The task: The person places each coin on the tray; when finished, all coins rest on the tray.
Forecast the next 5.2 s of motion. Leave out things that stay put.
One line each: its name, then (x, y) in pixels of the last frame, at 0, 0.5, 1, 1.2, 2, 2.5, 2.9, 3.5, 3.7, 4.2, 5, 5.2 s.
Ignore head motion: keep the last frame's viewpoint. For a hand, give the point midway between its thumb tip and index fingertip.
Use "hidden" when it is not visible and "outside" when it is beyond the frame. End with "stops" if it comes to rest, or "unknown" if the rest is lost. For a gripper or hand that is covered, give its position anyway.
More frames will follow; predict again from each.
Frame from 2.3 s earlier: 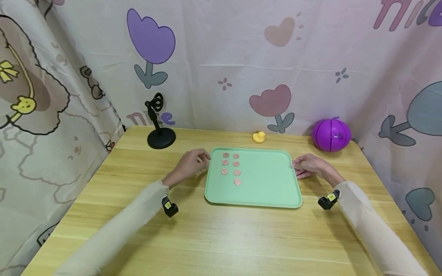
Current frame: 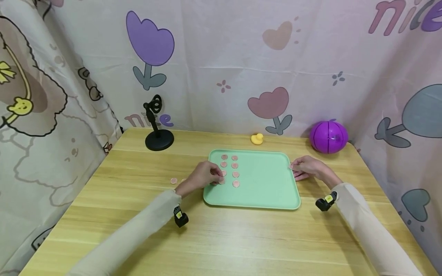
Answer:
pink coin: hidden (184, 181) (184, 180) (184, 180) (185, 179) (192, 175) (208, 178) (225, 186) (231, 188) (238, 192) stops
left hand: (218, 181) (218, 181) (211, 165) (204, 162) (181, 178) (186, 174) (203, 173) (221, 182) (226, 186) (232, 191) (229, 186) (226, 182)

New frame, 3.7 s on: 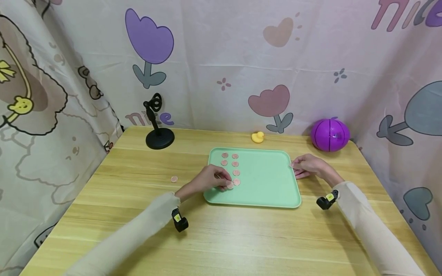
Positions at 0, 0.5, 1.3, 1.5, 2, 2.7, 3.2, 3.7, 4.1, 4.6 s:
pink coin: (231, 186) (238, 190) stops
pink coin: (174, 179) (174, 179) (174, 179) (174, 179) (175, 178) (175, 178) (192, 177) (217, 186) (220, 190) (221, 190)
left hand: (227, 185) (232, 190) (230, 185) (226, 180) (201, 172) (172, 179) (186, 174) (213, 184) (217, 189) (216, 181)

